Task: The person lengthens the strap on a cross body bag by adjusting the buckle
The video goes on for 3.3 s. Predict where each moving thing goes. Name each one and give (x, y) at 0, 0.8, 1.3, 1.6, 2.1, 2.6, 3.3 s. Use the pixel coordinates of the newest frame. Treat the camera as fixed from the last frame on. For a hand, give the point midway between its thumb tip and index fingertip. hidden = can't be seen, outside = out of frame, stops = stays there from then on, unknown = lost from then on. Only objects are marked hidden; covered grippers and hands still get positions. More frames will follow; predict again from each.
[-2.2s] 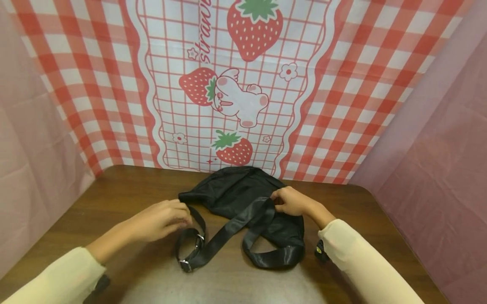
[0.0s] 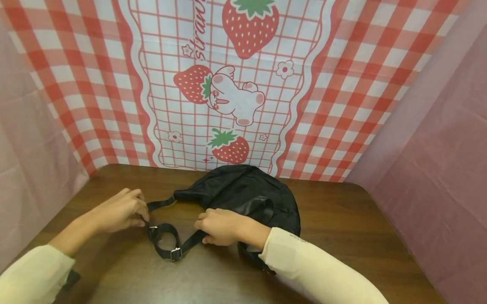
left hand: (154, 224) (150, 207) (148, 203) (150, 201) (147, 206) (143, 207) (154, 203)
right hand: (206, 235) (189, 271) (178, 285) (175, 291) (187, 276) (184, 281) (214, 237)

